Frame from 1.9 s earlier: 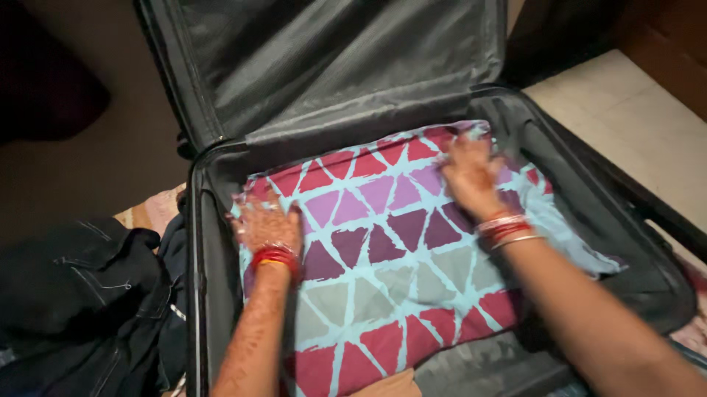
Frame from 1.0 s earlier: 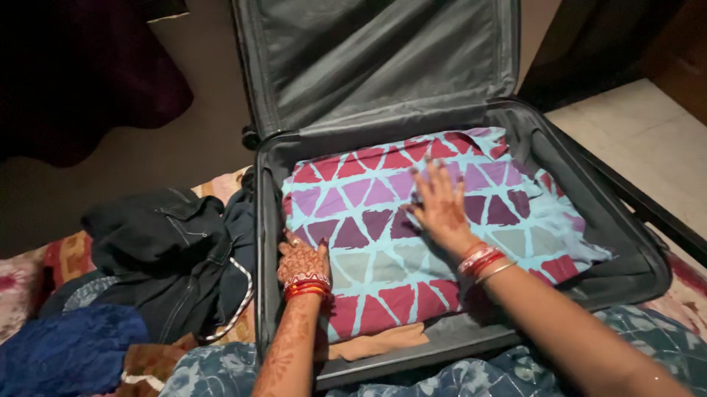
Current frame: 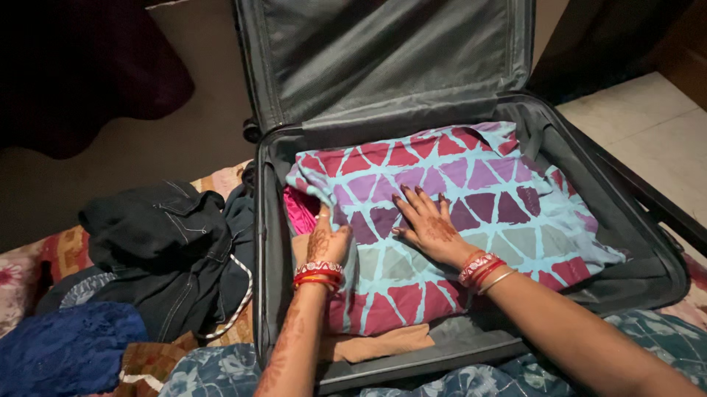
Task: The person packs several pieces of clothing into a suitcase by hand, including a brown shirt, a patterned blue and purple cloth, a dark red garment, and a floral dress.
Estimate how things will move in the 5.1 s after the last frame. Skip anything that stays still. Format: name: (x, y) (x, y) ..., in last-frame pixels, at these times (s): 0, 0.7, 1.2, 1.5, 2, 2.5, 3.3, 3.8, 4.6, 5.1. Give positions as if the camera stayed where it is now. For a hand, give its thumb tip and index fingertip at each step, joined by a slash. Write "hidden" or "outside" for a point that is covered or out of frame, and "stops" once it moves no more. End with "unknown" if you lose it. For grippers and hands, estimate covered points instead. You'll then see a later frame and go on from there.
blue and purple patterned cloth: (442, 226) (473, 212) (487, 193) (482, 203) (478, 215) (482, 209) (498, 203) (492, 205) (503, 195) (499, 201)
left hand: (346, 229)/(324, 200) (467, 192)/(442, 157) (550, 197)/(520, 153) (528, 215)/(515, 170) (404, 147)/(388, 142) (424, 146)/(401, 146) (419, 120)/(403, 107) (472, 183)/(457, 149) (515, 272)/(511, 226) (514, 264)/(502, 229)
right hand: (397, 234)/(397, 198) (496, 148)/(461, 159) (512, 155)/(510, 127) (514, 164)/(531, 140) (495, 165)/(493, 147) (518, 161)/(526, 136) (432, 189)/(437, 158) (520, 152)/(525, 133) (430, 171)/(422, 142) (434, 163)/(436, 133)

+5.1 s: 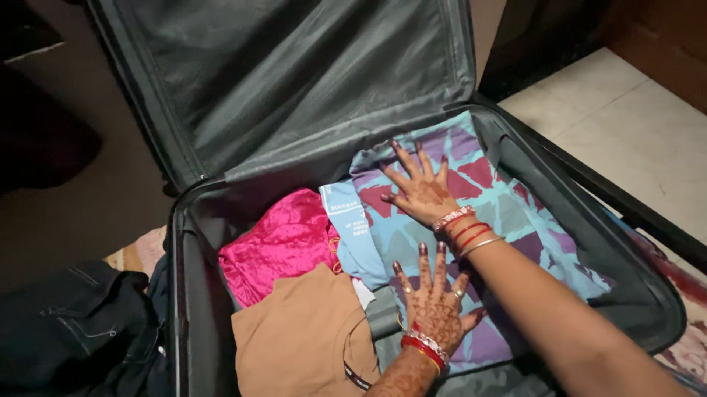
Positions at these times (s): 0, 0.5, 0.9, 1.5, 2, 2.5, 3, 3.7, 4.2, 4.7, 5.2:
blue and purple patterned cloth: (458, 237) (463, 247) (449, 240) (453, 243) (455, 240) (453, 229) (449, 223) (442, 234) (411, 217) (409, 218) (412, 228)
left hand: (485, 311)/(466, 269) (421, 203)/(412, 171) (424, 221)/(398, 184) (449, 344)/(431, 272) (427, 366)/(471, 339) (419, 258)/(406, 235) (437, 285)/(408, 238) (396, 217)/(390, 203) (361, 206)/(330, 209) (351, 204)/(328, 204) (349, 205)/(329, 197)
right hand: (381, 199)/(379, 164) (419, 189)/(411, 163) (425, 197)/(425, 167) (436, 283)/(419, 229) (449, 288)/(427, 235) (478, 238)/(459, 199) (497, 253)/(467, 219) (495, 172)/(467, 152) (461, 184)/(491, 178) (467, 148)/(469, 146) (447, 170)/(456, 163)

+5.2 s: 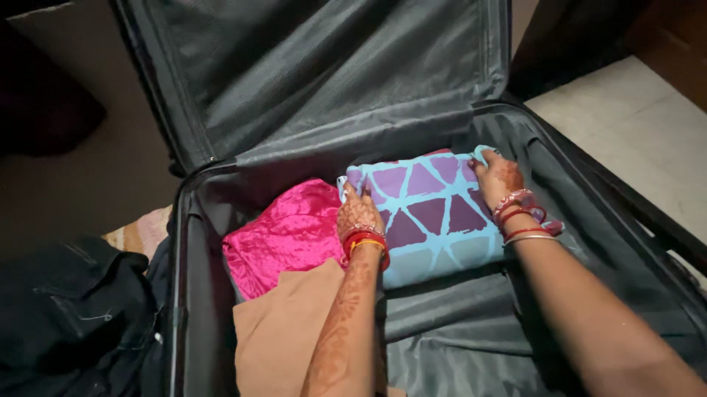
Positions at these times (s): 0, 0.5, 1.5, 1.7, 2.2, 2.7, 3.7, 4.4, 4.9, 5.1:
blue and purple patterned cloth: (429, 218) (446, 204) (437, 194) (451, 194) (451, 202) (428, 205) (437, 208) (444, 206) (441, 208) (464, 205)
left hand: (366, 191)/(345, 181) (436, 202)/(426, 168) (387, 185)/(369, 160) (417, 207)/(405, 175) (401, 230)/(362, 215) (375, 205)/(338, 213) (400, 219)/(355, 219) (417, 210)/(375, 191) (411, 215)/(362, 185) (444, 215)/(396, 177)
right hand: (470, 159)/(479, 153) (437, 182)/(432, 155) (464, 158)/(465, 136) (416, 190)/(408, 168) (411, 225)/(408, 194) (471, 171)/(511, 168) (479, 178)/(504, 173) (481, 179)/(505, 176) (480, 173)/(500, 167) (484, 175)/(507, 169)

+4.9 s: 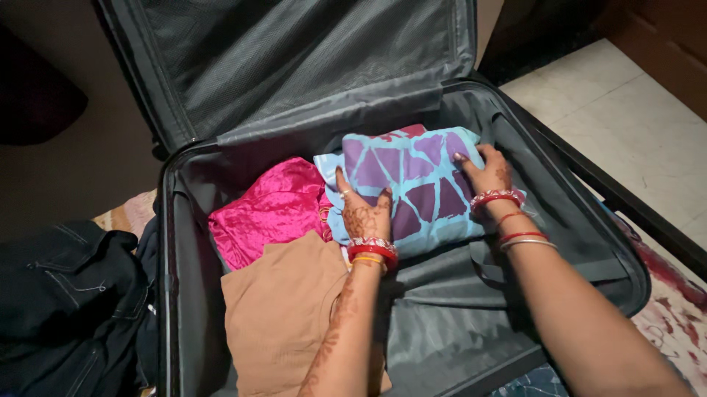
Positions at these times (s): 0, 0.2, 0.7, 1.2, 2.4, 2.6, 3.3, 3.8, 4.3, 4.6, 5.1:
blue and purple patterned cloth: (418, 190) (439, 185) (435, 194) (440, 221) (457, 270) (455, 268) (456, 269) (456, 276) (445, 273) stops
left hand: (389, 195)/(343, 168) (418, 193)/(374, 159) (408, 195)/(408, 186) (373, 206)/(387, 204) (449, 316)/(392, 235) (439, 310)/(389, 231) (426, 283)/(379, 231) (428, 277)/(386, 234) (410, 258)/(389, 225) (388, 221)/(365, 193) (410, 255)/(387, 223)
right hand: (454, 157)/(474, 151) (458, 158)/(480, 153) (471, 145)/(480, 130) (485, 170)/(476, 181) (425, 306)/(396, 236) (415, 297)/(398, 228) (415, 252)/(404, 220) (434, 238)/(440, 209) (408, 243)/(401, 212) (407, 239)/(401, 208) (424, 228)/(433, 197)

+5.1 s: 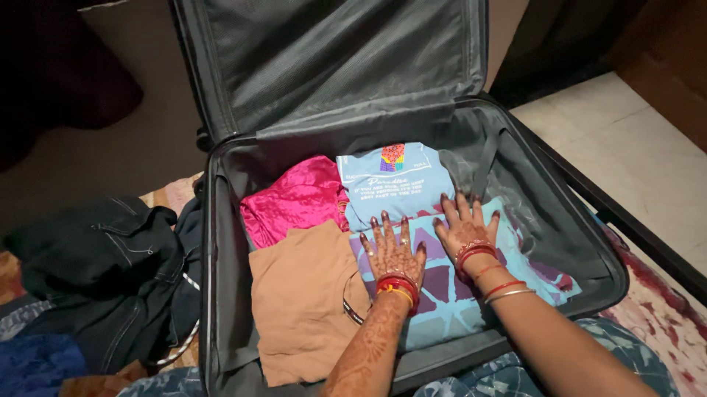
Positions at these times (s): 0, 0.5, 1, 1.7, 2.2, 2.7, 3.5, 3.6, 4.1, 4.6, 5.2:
left hand: (422, 246)/(403, 217) (420, 242)/(401, 212) (332, 207)/(318, 181) (146, 271)/(70, 232) outside outside outside outside outside outside outside
right hand: (436, 223)/(445, 196) (423, 225)/(423, 195) (335, 210)/(324, 177) (152, 277)/(107, 228) outside outside outside outside outside outside outside

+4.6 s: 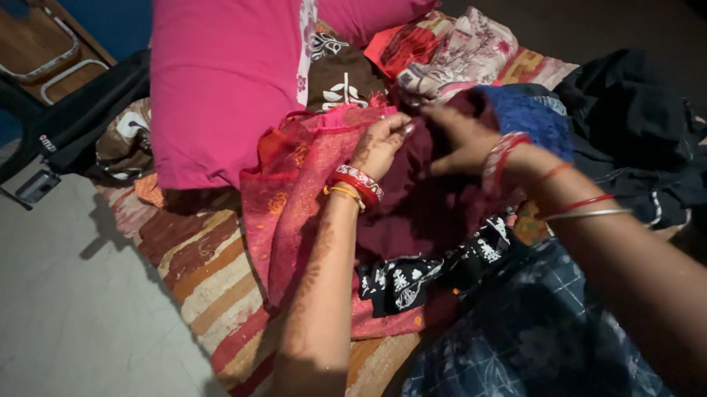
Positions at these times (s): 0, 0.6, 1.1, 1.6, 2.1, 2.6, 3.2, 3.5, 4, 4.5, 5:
dark red garment: (431, 182) (517, 171) outside outside outside outside outside outside outside outside outside
left hand: (406, 131)/(415, 124) (496, 182)/(497, 109) outside outside outside outside outside outside outside outside outside
right hand: (429, 165)/(424, 106) (587, 118)/(591, 97) outside outside outside outside outside unknown

